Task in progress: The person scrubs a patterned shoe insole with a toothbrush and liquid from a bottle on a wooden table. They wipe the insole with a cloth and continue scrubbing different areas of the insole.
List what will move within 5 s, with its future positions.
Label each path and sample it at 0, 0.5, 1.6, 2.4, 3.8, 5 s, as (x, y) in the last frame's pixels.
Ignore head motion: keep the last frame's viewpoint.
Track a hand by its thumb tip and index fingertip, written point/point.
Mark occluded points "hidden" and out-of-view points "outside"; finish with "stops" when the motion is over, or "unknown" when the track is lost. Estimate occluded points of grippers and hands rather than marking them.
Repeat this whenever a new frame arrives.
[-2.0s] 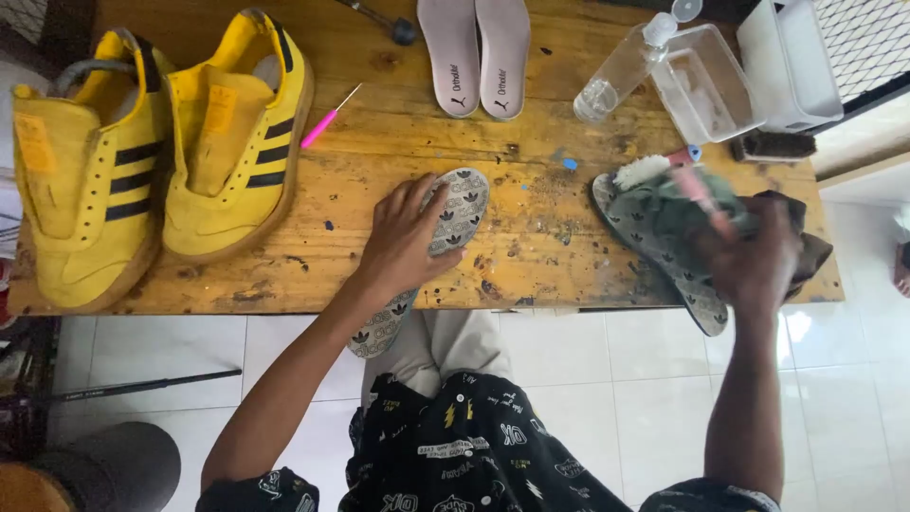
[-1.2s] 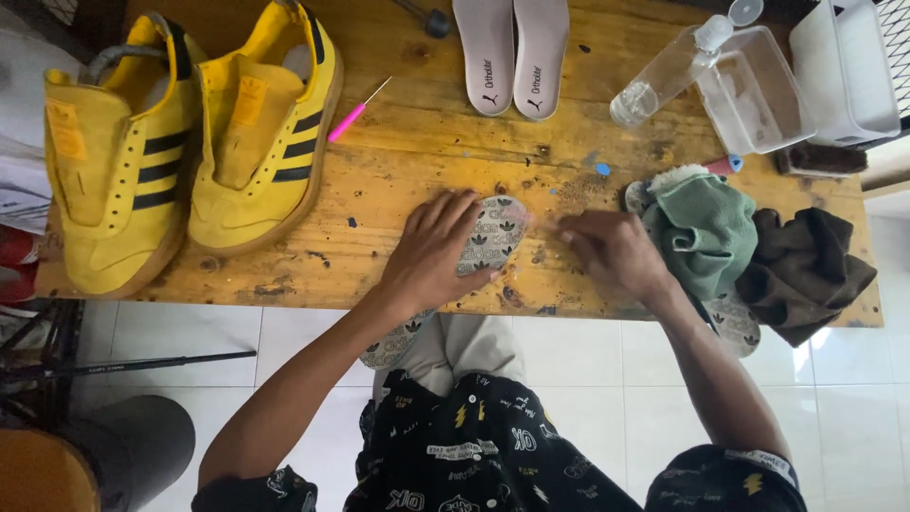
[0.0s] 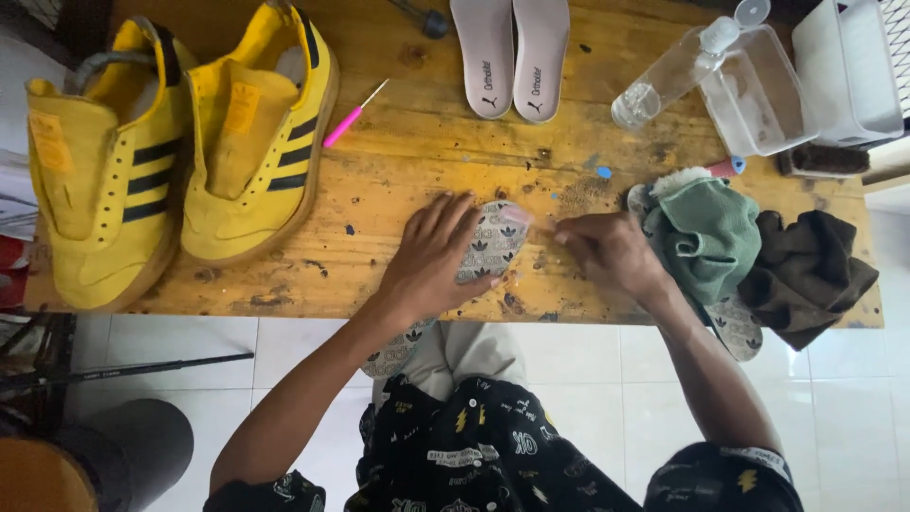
gray patterned insole: (448, 287) (447, 289) (449, 289) (435, 242) stops
pink toothbrush: (560, 229) (550, 249) (553, 268) (588, 234) (584, 196) (574, 193)
left hand: (498, 281)/(479, 213) (498, 281)/(480, 213) (499, 284)/(475, 211) (492, 281)/(523, 214) (499, 281)/(521, 223) (499, 284)/(520, 223)
right hand: (558, 246)/(538, 242) (547, 253)/(526, 253) (546, 266)/(534, 262) (579, 219)/(607, 249) (542, 239)/(567, 233) (535, 240)/(549, 237)

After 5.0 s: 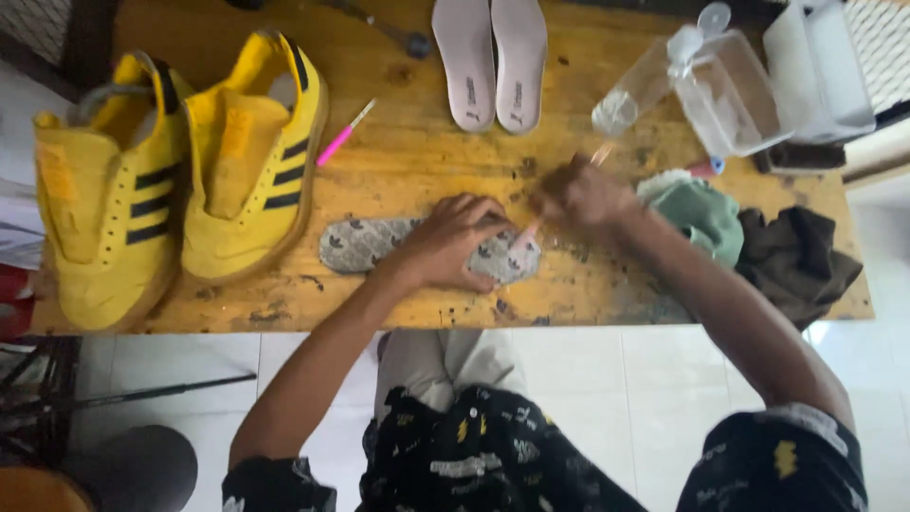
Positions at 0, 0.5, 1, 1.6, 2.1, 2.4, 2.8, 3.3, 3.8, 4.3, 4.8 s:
pink toothbrush: (560, 199) (564, 207) (568, 210) (554, 208) (572, 207) (569, 220) (560, 226) (572, 212) (565, 193) (562, 186) (563, 199)
right hand: (525, 246)/(538, 243) (533, 230)/(548, 223) (533, 239)/(554, 230) (541, 225)/(551, 214) (535, 248)/(557, 245) (532, 255)/(553, 254) (538, 229)/(562, 229) (546, 207)/(574, 218) (545, 197)/(569, 201) (537, 204)/(560, 197) (524, 244)/(546, 243)

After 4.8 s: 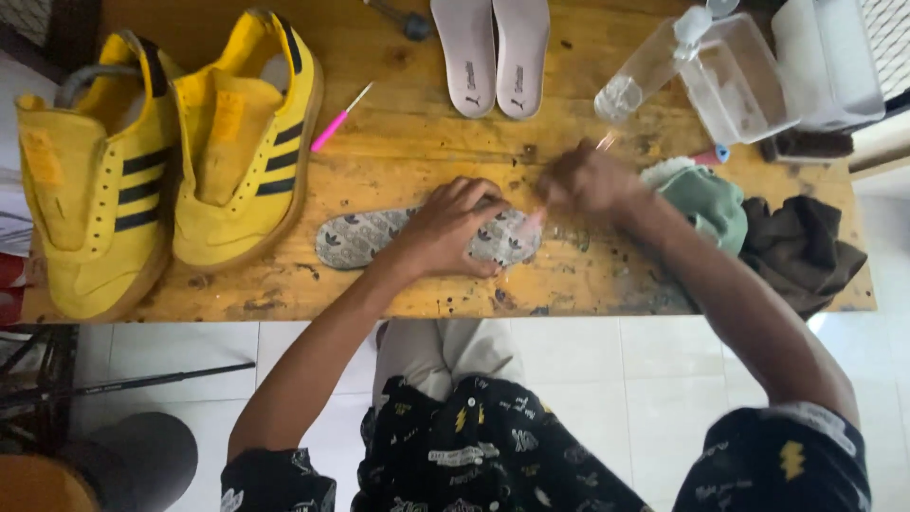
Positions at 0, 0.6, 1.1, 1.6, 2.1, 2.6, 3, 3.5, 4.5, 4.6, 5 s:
pink toothbrush: (563, 186) (561, 203) (573, 203) (563, 190) (567, 162) (548, 198) (559, 217) (771, 106) (736, 107) (746, 105) (759, 112)
left hand: (493, 273)/(503, 210) (492, 272)/(505, 212) (493, 274)/(503, 213) (493, 274)/(504, 213) (495, 272)/(511, 199) (534, 238)/(551, 203) (557, 272)/(563, 271) (485, 266)/(480, 228) (483, 271)/(472, 235) stops
right hand: (523, 233)/(546, 232) (534, 233)/(556, 229) (536, 231)/(558, 228) (529, 236)/(552, 230) (569, 154)/(568, 182) (553, 194)/(528, 219) (532, 248)/(519, 216) (777, 108)/(776, 99) (730, 120)/(724, 109) (735, 103)/(729, 93) (771, 132)/(767, 123)

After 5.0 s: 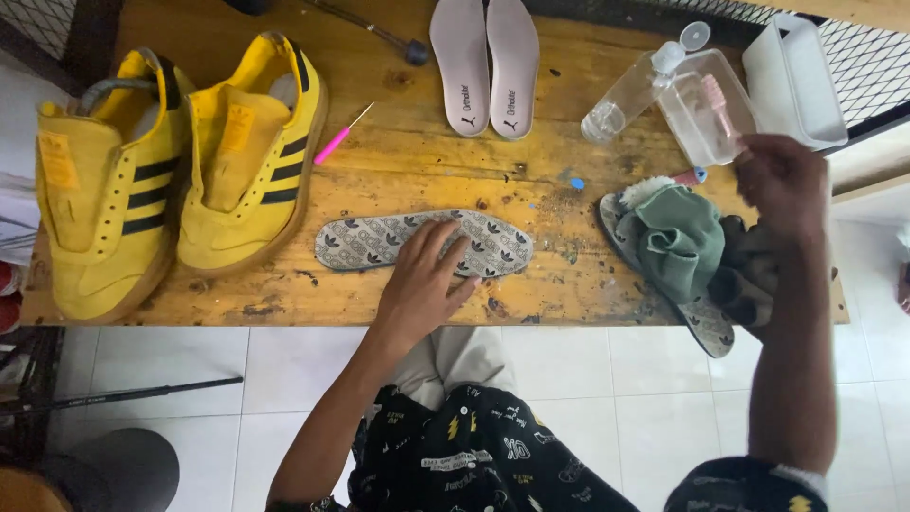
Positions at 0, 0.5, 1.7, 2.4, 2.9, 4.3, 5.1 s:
pink toothbrush: (731, 134) (520, 264) (513, 274) (509, 266) (540, 284) (741, 133) (522, 254)
left hand: (478, 277)/(465, 241) (479, 283)/(457, 226) (478, 281)/(457, 223) (479, 285)/(455, 219) (480, 283)/(459, 220) (482, 284)/(461, 223) (435, 260)/(424, 224)
right hand: (742, 152)/(738, 144) (531, 275)/(520, 267) (534, 282)/(529, 287) (527, 277)/(517, 279) (551, 296)/(545, 296) (748, 146)/(741, 151) (542, 269)/(538, 262)

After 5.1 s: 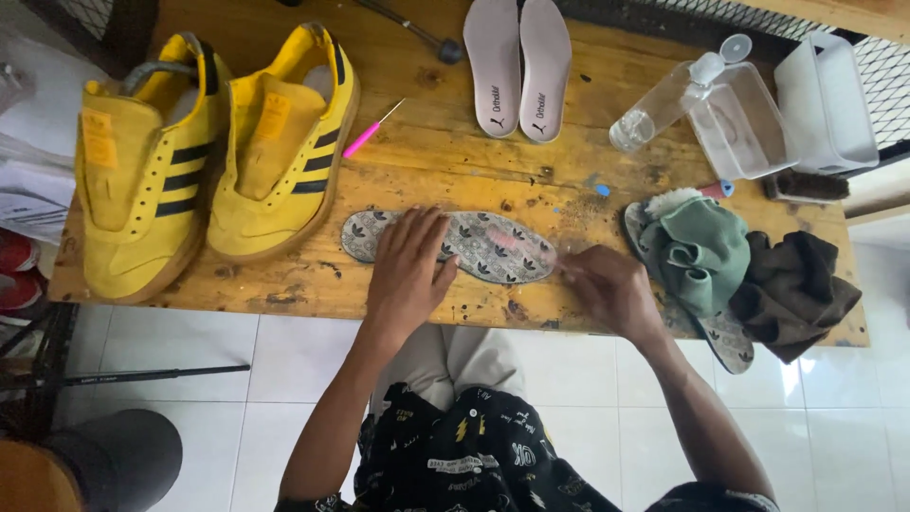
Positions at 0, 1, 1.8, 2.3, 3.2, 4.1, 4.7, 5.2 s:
pink toothbrush: (545, 257) (553, 274) (526, 259) (526, 272) (523, 276) (526, 275) (526, 273) (569, 305)
clear flip-top bottle: (661, 107) (661, 107) (661, 107) (654, 110) (621, 168) (621, 169) (687, 108) (686, 108)
left hand: (458, 258)/(449, 221) (456, 257)/(448, 220) (536, 270)/(560, 263) (528, 271)/(548, 273) (524, 270)/(544, 273) (525, 271)/(546, 276) (529, 274)/(547, 281) (566, 299)/(576, 338)
right hand: (564, 273)/(560, 266) (575, 290)/(566, 279) (560, 290)/(550, 287) (629, 107)/(683, 74) (608, 193)/(584, 162) (604, 175)/(602, 139) (663, 112)/(722, 74) (572, 308)/(567, 295)

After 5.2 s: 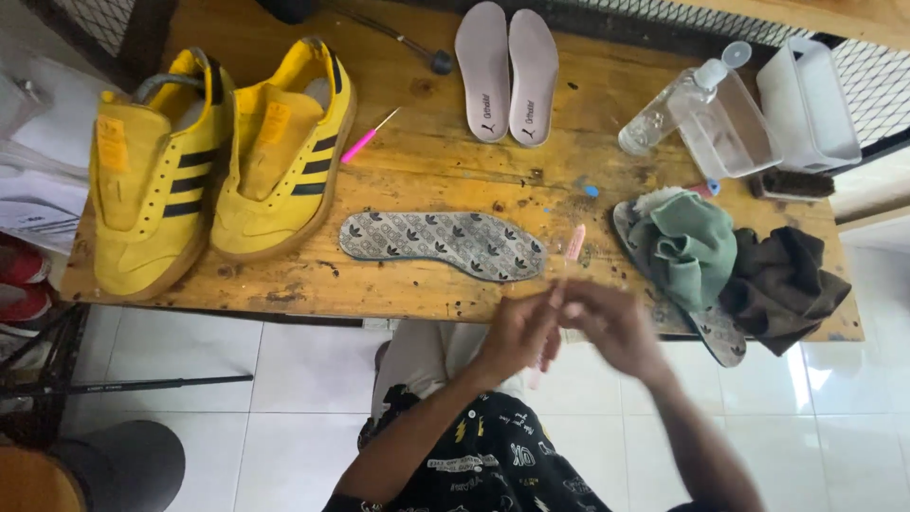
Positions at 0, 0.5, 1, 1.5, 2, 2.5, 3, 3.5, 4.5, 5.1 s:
pink toothbrush: (557, 300) (584, 269) (567, 286) (575, 236) (571, 229) (570, 233) (576, 240) (574, 233) (567, 231) (549, 241)
left hand: (553, 293)/(564, 332) (529, 315)/(531, 306) (488, 282)/(508, 219) (481, 285)/(503, 231) (484, 286)/(505, 234) (483, 284)/(504, 234) stops
right hand: (561, 303)/(555, 291) (576, 280)/(570, 265) (564, 286)/(552, 277) (569, 242)/(563, 230) (558, 244)/(553, 240) (547, 261)/(546, 255) (553, 263)/(544, 256) (563, 238)/(555, 235) (554, 235)/(552, 239) (541, 244)/(531, 248)

